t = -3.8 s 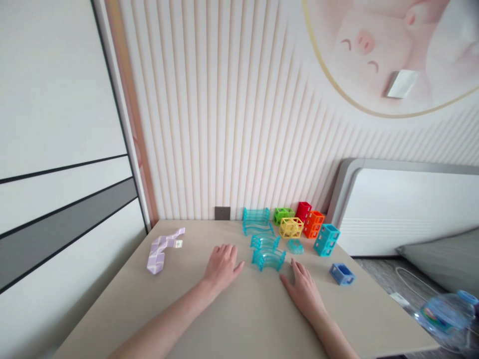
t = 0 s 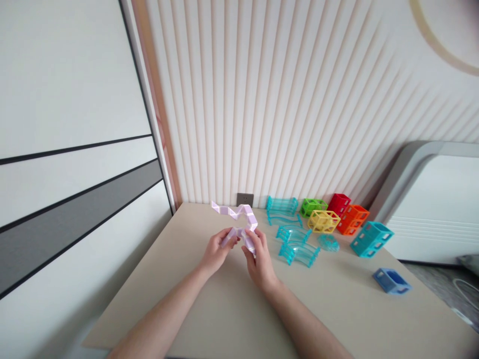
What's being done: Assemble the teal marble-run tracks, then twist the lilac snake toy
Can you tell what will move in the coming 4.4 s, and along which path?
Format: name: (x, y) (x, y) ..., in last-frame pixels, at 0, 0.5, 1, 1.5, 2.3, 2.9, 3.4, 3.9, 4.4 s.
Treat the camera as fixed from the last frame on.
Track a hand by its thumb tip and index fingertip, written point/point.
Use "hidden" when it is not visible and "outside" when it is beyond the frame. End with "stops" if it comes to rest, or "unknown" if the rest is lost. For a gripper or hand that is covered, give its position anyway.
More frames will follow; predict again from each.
lilac snake twist toy: (245, 221) (244, 225) (240, 229) (239, 229) (240, 234) (240, 232) (246, 231) (246, 231) (251, 227)
left hand: (237, 236)/(238, 232) (235, 239)/(238, 230) (238, 245)/(238, 237) (236, 242)/(237, 239) (242, 246)/(244, 245) (244, 244)/(244, 244) (241, 246)/(243, 239) (231, 236)/(235, 246) (235, 237)/(242, 243)
right hand: (246, 246)/(244, 231) (249, 242)/(249, 227) (246, 244)/(248, 228) (248, 239)/(248, 236) (254, 235)/(250, 233) (252, 235)/(249, 230) (248, 240)/(248, 233) (248, 247)/(239, 235) (255, 246)/(240, 233)

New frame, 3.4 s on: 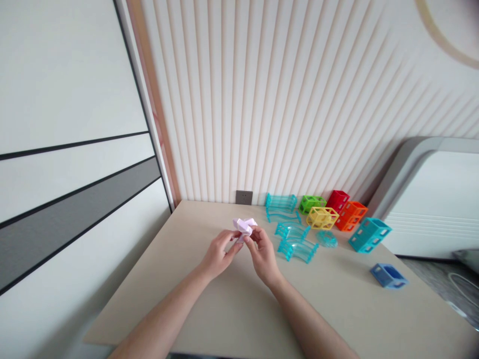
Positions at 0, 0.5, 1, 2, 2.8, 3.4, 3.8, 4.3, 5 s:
lilac snake twist toy: (245, 227) (245, 228) (250, 224) (250, 232) (248, 225) (251, 234) (246, 229) (257, 262) (247, 239)
left hand: (240, 243)/(242, 236) (230, 233)/(234, 243) (234, 234)/(241, 239) (237, 236)/(238, 237) (237, 232)/(238, 237) (238, 235)/(239, 233) (233, 232)/(235, 229) (240, 246)/(245, 244) (228, 230)/(230, 224)
right hand: (247, 236)/(247, 229) (247, 244)/(238, 232) (254, 243)/(238, 230) (240, 248)/(241, 248) (241, 243)/(239, 238) (243, 240)/(242, 253) (239, 243)/(239, 247) (242, 264)/(236, 261) (245, 241)/(234, 246)

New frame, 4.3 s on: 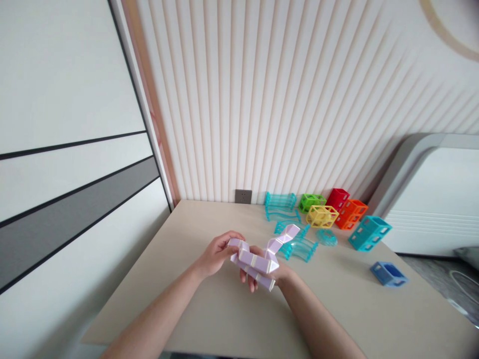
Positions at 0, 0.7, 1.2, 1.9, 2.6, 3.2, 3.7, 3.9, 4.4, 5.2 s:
lilac snake twist toy: (256, 261) (246, 238) (236, 259) (229, 252) (229, 230) (228, 229) (239, 240) (240, 239) (232, 220) (234, 227)
left hand: (239, 246)/(244, 243) (227, 229)/(229, 224) (220, 225)/(230, 217) (230, 227)/(235, 226) (226, 234)/(229, 221) (227, 234)/(231, 222) (231, 248)/(238, 238) (227, 241)/(234, 230) (227, 226)/(230, 232) (236, 235)/(232, 226)
right hand: (241, 264)/(235, 260) (244, 240)/(233, 245) (244, 235)/(238, 234) (243, 236)/(237, 230) (245, 238)/(230, 245) (244, 237)/(233, 243) (249, 231)/(242, 253) (251, 232)/(238, 252) (237, 246)/(231, 244) (235, 245)/(235, 235)

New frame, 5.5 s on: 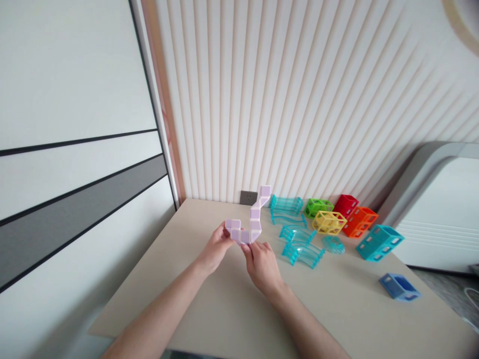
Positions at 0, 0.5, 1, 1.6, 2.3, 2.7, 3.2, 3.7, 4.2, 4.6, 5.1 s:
lilac snake twist toy: (243, 233) (248, 242) (247, 234) (250, 235) (250, 235) (248, 233) (248, 231) (248, 232) (250, 234) (252, 237) (249, 239)
left hand: (241, 235)/(238, 226) (236, 231)/(235, 220) (235, 231)/(233, 221) (243, 235)/(243, 236) (242, 235)/(248, 234) (238, 234)/(244, 245) (235, 233)/(241, 245) (238, 234)/(241, 248) (245, 240)/(249, 246) (251, 247)/(251, 250) (247, 240)/(250, 249)
right hand: (244, 245)/(242, 248) (248, 247)/(245, 254) (241, 243)/(240, 257) (252, 240)/(250, 231) (252, 239)/(248, 230) (254, 238)/(249, 231) (258, 235)/(251, 230) (259, 242)/(252, 229) (258, 243)/(255, 234) (261, 240)/(258, 233) (261, 238)/(257, 232)

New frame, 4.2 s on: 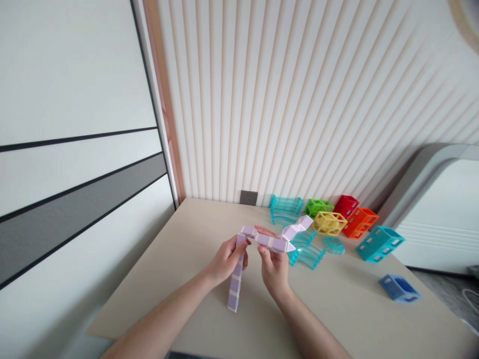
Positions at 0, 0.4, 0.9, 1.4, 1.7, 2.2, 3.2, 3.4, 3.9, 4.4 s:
lilac snake twist toy: (251, 234) (253, 237) (250, 240) (252, 245) (253, 256) (244, 251) (244, 257) (245, 256) (252, 259) (250, 265)
left hand: (246, 241)/(250, 246) (252, 247)/(251, 251) (248, 240)/(250, 250) (249, 245)/(253, 260) (250, 255)/(255, 273) (248, 239)/(252, 250) (251, 243)/(256, 258) (248, 239)/(250, 253) (246, 238)/(249, 239) (237, 232)/(238, 235)
right hand: (260, 244)/(256, 235) (263, 241)/(259, 234) (262, 238)/(258, 233) (275, 240)/(260, 237) (281, 237)/(263, 238) (258, 239)/(249, 234) (257, 235)/(243, 238) (260, 232)/(248, 239) (257, 232)/(242, 247) (251, 237)/(239, 252)

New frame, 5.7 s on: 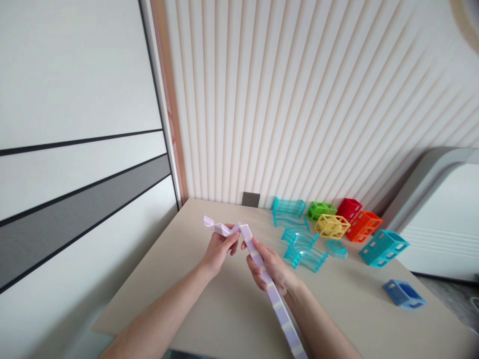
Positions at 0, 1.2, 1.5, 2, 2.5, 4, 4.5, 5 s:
lilac snake twist toy: (259, 263) (281, 275) (290, 280) (254, 243) (293, 293) (246, 239) (324, 237) (340, 274)
left hand: (239, 232)/(241, 232) (236, 236)/(246, 238) (239, 238)/(246, 240) (237, 236)/(237, 258) (237, 236)/(241, 245) (240, 238)/(239, 251) (242, 238)/(240, 255) (245, 238)/(237, 252)
right hand: (253, 237)/(240, 246) (248, 236)/(245, 252) (249, 239)/(249, 254) (249, 245)/(256, 249) (252, 241)/(255, 249) (251, 247)/(259, 248) (265, 246)/(253, 239) (264, 254)/(252, 244)

